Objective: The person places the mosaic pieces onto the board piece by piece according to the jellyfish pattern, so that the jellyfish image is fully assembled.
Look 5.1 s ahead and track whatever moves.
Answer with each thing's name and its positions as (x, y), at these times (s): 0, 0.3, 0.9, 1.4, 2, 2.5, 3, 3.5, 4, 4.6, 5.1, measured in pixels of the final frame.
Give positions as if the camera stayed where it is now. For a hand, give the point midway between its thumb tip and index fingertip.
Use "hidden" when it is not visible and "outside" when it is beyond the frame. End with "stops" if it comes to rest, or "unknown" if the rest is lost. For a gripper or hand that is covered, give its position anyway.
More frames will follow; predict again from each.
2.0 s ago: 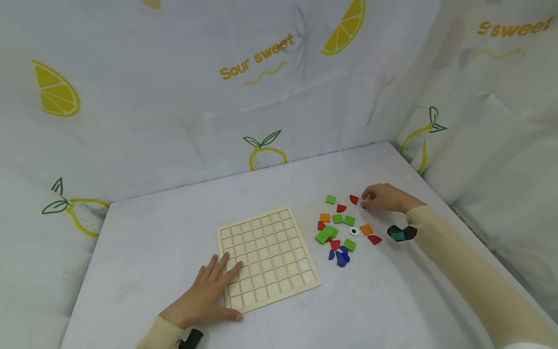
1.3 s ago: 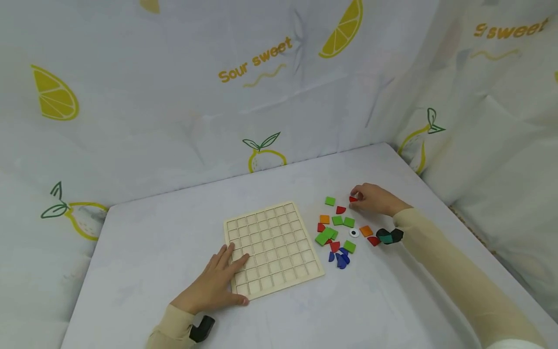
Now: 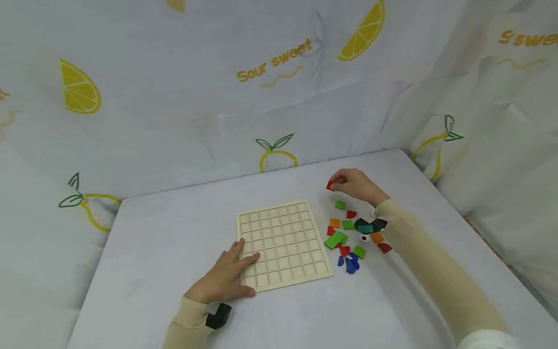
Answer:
red quarter-circle tile: (330, 185) (316, 190) (302, 203) (296, 214) stops
green square tile: (341, 205) (341, 205) (341, 205) (341, 205) (341, 205) (341, 205) (341, 205) (341, 205) (339, 204) (317, 195) (299, 192)
right hand: (338, 186) (323, 189) (308, 200) (301, 211) (299, 216) (300, 214) (325, 192) (343, 200) (345, 206) (321, 196) (303, 195)

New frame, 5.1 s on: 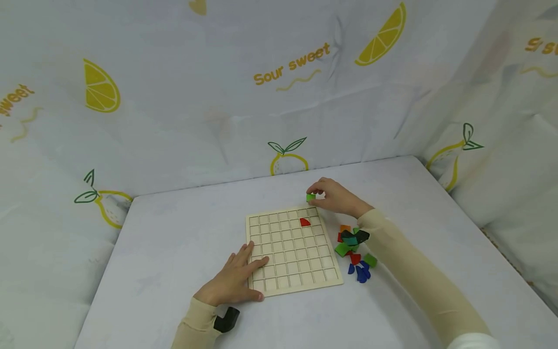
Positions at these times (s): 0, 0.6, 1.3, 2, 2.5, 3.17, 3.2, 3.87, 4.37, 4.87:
green square tile: (310, 197) (297, 211) (294, 221) stops
green square tile: (358, 231) (358, 231) (358, 231) (358, 231) (358, 231) (358, 231) (358, 231) (358, 231) (358, 231) (350, 219)
right hand: (315, 200) (300, 213) (297, 223) (298, 225) (299, 218) (331, 212) (332, 213) (358, 228) (364, 235) (358, 220)

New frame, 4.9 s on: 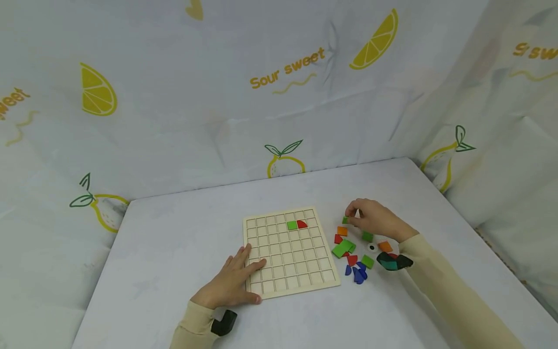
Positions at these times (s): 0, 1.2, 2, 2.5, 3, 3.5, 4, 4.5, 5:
green square tile: (346, 220) (289, 211) (282, 224) stops
right hand: (354, 221) (294, 209) (287, 220) (286, 224) (286, 224) (302, 208) (339, 207) (364, 221) (372, 236)

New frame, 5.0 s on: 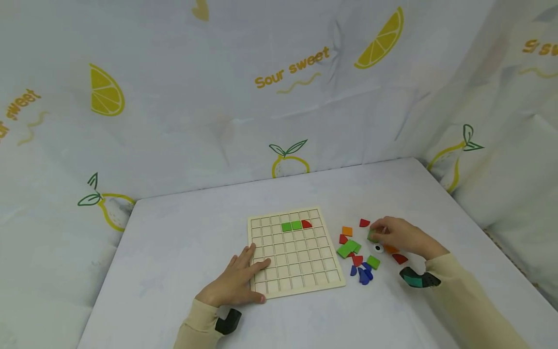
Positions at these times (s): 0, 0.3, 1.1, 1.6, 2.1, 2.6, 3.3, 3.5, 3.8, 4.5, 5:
green square tile: (372, 236) (372, 235) (344, 214) (320, 203) (294, 205) (280, 216) (275, 225) (275, 226) stops
right hand: (377, 237) (376, 241) (350, 218) (326, 206) (298, 209) (283, 217) (279, 227) (278, 229) (279, 230) (280, 228) (284, 217)

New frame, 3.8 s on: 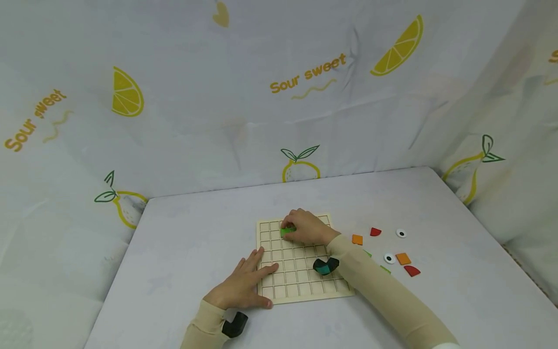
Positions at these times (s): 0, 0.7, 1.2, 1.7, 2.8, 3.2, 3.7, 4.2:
right hand: (288, 235) (289, 233) (294, 221) (290, 234) (343, 215) (365, 220) (381, 232) (377, 235)

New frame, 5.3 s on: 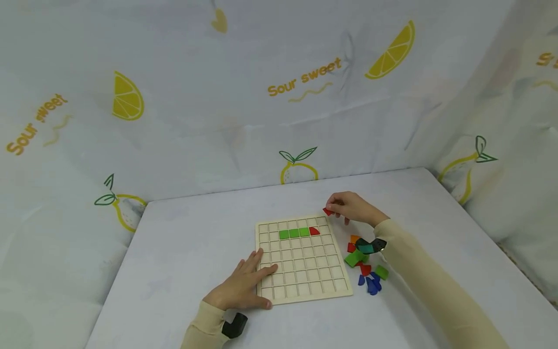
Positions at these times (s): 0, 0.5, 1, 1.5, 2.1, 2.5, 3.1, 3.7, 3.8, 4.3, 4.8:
red quarter-circle tile: (328, 211) (308, 213) (286, 216) (275, 225) (273, 233) stops
right hand: (334, 209) (314, 210) (292, 214) (281, 223) (278, 231) (279, 233) (278, 230) (293, 219) (297, 220) (321, 220) (350, 220)

